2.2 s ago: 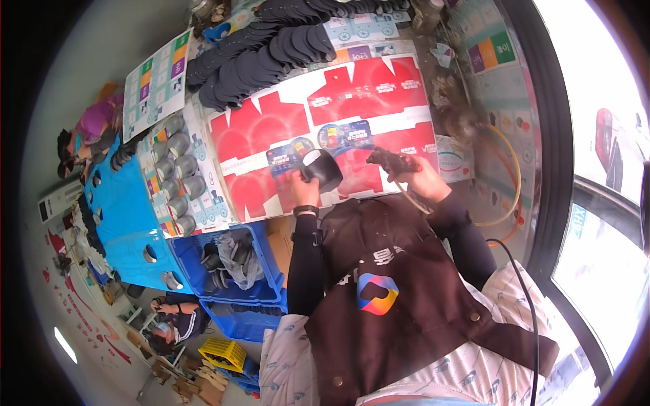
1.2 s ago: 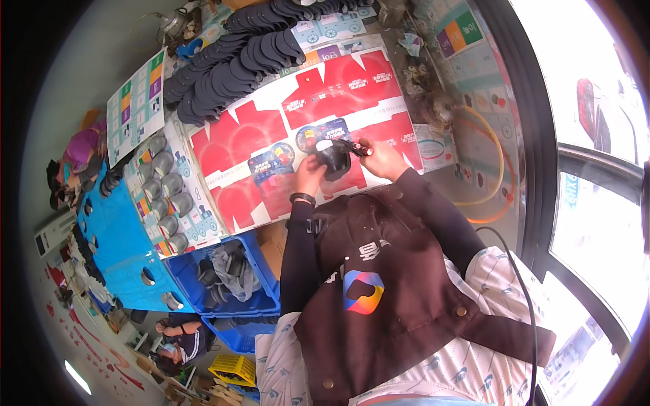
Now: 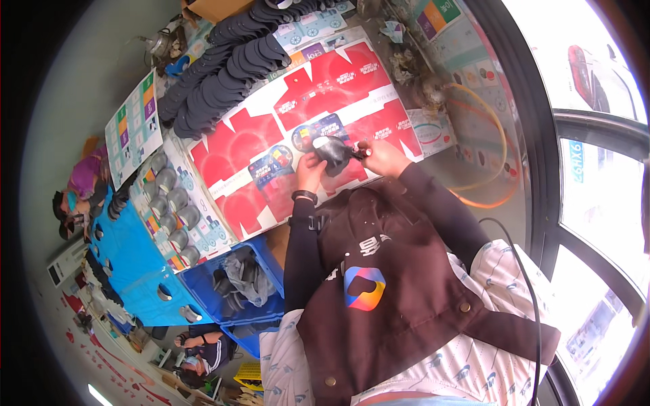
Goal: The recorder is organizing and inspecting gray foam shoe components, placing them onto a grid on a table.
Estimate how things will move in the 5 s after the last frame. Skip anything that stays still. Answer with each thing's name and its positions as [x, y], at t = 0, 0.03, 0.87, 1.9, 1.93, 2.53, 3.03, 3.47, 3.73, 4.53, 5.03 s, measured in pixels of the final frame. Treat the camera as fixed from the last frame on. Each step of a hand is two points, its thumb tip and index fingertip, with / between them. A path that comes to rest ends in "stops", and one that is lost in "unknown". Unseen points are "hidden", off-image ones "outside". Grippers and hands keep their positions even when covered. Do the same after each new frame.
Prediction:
gray foam shoe toe cap: [332, 154] [333, 154] [332, 154] [330, 154] [329, 154] [327, 153] [327, 153] [327, 153] [327, 153] [214, 227] [204, 231]
spray gun with hose: [355, 153] [357, 155] [358, 167] [359, 147] [359, 148] [353, 138] [355, 148] [356, 154] [358, 146] [323, 159] [265, 193]
left hand: [326, 160]/[314, 152] [326, 160]/[313, 152] [322, 158]/[314, 153] [318, 158]/[308, 155] [317, 159]/[307, 155] [283, 179]/[282, 176] [281, 179]/[280, 176] [290, 170]/[290, 168] [304, 161]/[304, 163] [223, 235]/[220, 232] [215, 237]/[214, 238]
right hand: [364, 152]/[357, 147] [364, 153]/[358, 148] [366, 169]/[358, 164] [363, 163]/[360, 155] [362, 164]/[359, 156] [350, 156]/[343, 148] [357, 166]/[348, 162] [358, 166]/[350, 161] [358, 158]/[353, 158] [375, 141]/[365, 136] [334, 166]/[325, 158]

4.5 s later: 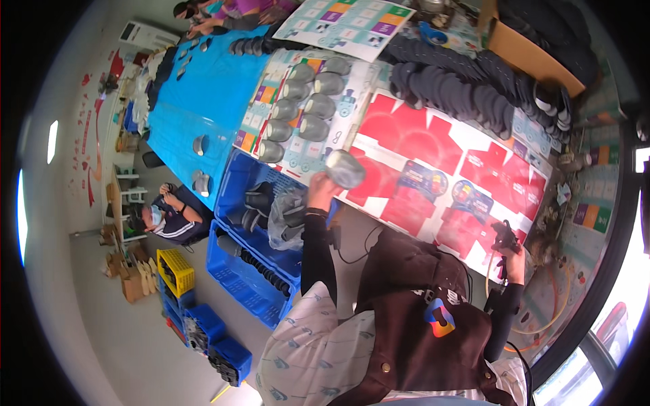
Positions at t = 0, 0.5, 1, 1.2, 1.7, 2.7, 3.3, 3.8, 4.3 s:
gray foam shoe toe cap: [344, 168] [306, 153] stops
spray gun with hose: [505, 239] [470, 221] [504, 239] [505, 239] [492, 244] stops
left hand: [330, 178]/[327, 173] [303, 165]/[299, 164] [298, 188]/[298, 186] [284, 208]/[284, 206] [267, 182]/[269, 180] [262, 161]/[266, 162] [271, 151]/[276, 152] stops
right hand: [504, 248]/[501, 238] [480, 238]/[477, 226] [504, 249]/[513, 241] [499, 241]/[516, 242] [359, 172]/[359, 166] [311, 159]/[313, 147] [191, 200]/[167, 190] [332, 152]/[336, 147] [348, 160]/[349, 159]

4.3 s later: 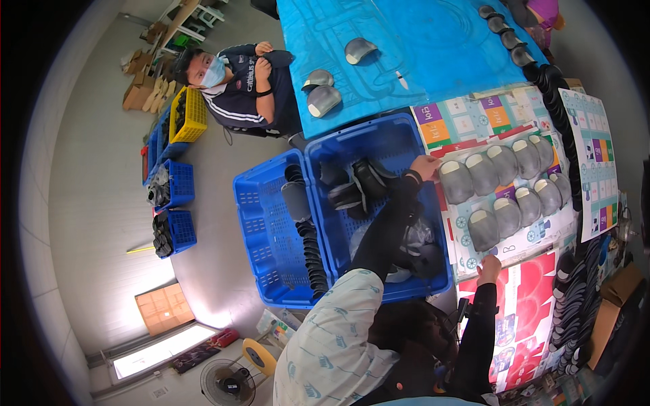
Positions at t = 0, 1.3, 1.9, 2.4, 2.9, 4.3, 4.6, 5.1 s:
gray foam shoe toe cap: [483, 230] [483, 230] [483, 230] [491, 236] [484, 246] [480, 136] [469, 100] [468, 96]
printed sheet with rows of gray toe caps: [504, 195] [504, 195] [507, 198] [516, 197] [511, 198] [459, 92] [440, 69] [441, 67]
left hand: [441, 160]/[442, 164] [441, 157]/[442, 164] [447, 162]/[450, 164] [443, 167]/[445, 167] [432, 186]/[438, 180] [404, 132]/[406, 123] [404, 113]/[405, 104] [387, 139]/[379, 126]
right hand: [486, 256]/[486, 254] [490, 261]/[488, 261] [496, 263]/[498, 261] [492, 267]/[501, 265] [489, 268]/[497, 265] [511, 146]/[515, 138] [503, 101]/[504, 93] [510, 126]/[513, 112]

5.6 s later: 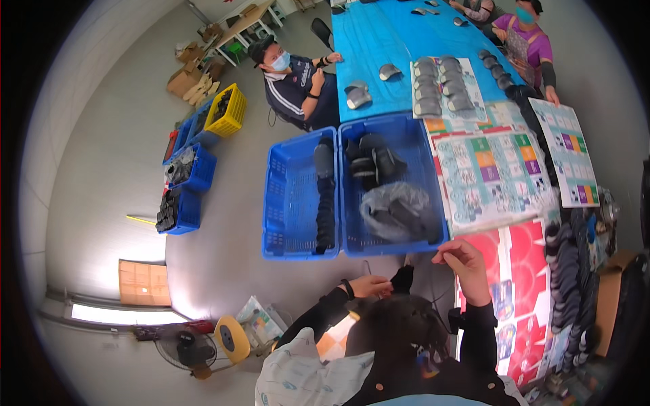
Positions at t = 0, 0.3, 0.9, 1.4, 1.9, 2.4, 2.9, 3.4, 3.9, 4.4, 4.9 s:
left hand: [388, 286]/[390, 291] [350, 316]/[351, 320] [339, 312]/[341, 314] [339, 303]/[340, 304] [325, 308]/[326, 303] [345, 317]/[349, 319] [360, 320]/[368, 316] [355, 307]/[363, 304] [355, 310]/[363, 307] [351, 315]/[359, 312] [293, 292]/[301, 287]
right hand: [446, 255]/[442, 250] [435, 315]/[431, 306] outside [414, 329]/[422, 328] [359, 400]/[364, 392] [398, 346]/[394, 342] [408, 343]/[406, 339] [414, 343]/[412, 337] [412, 342]/[410, 337] [403, 339]/[401, 333] [355, 277]/[372, 237]

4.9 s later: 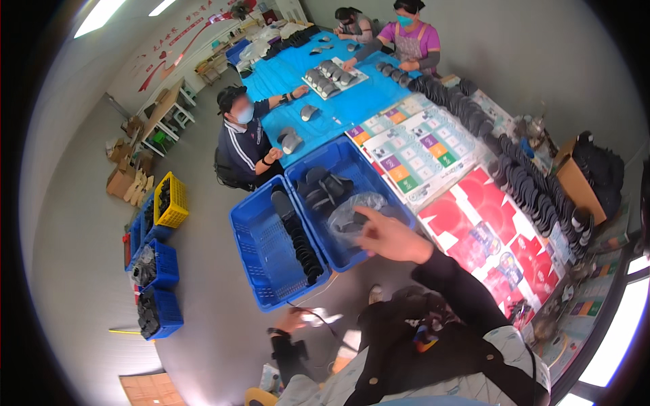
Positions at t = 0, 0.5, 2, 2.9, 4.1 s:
crumpled white tissue: [316, 317] [347, 281] [405, 246] [439, 261] [440, 272]
left hand: [307, 321]/[312, 312] [325, 286]/[328, 278] [333, 294]/[331, 291] [364, 331]/[368, 330] [381, 322]/[382, 319]
right hand: [361, 243]/[358, 211] [443, 237]/[436, 234] [406, 242]/[403, 242] [431, 264]/[434, 267] [434, 278]/[437, 278]

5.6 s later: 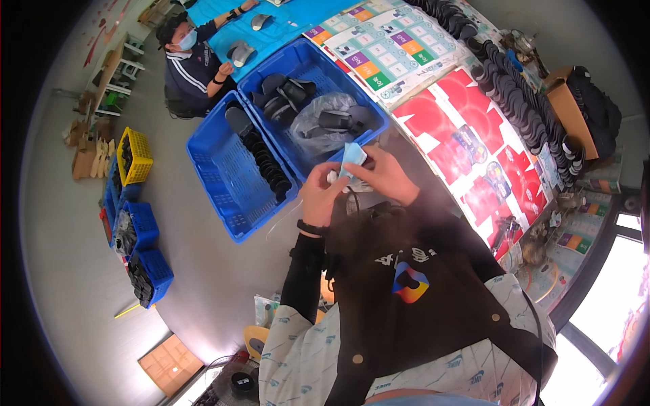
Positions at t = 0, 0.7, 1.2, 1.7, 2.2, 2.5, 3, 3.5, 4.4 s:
light blue face mask: [352, 158] [387, 140] [386, 130] [398, 126] [401, 103] [387, 108] [366, 132] [362, 128] [373, 140]
left hand: [342, 178]/[334, 166] [343, 244]/[344, 242] [341, 218]/[342, 212] [337, 212]/[335, 212] [337, 146]/[333, 143] [379, 118]/[379, 112] [363, 128]/[357, 124] [340, 114]/[322, 92] [352, 125]/[344, 120]
right hand: [353, 167]/[355, 160] [389, 140]/[386, 133] [386, 129]/[388, 126] [410, 121]/[408, 125] [409, 116]/[419, 116] [394, 129]/[403, 112] [392, 131]/[399, 124] [377, 140]/[380, 128] [397, 126]/[404, 119]

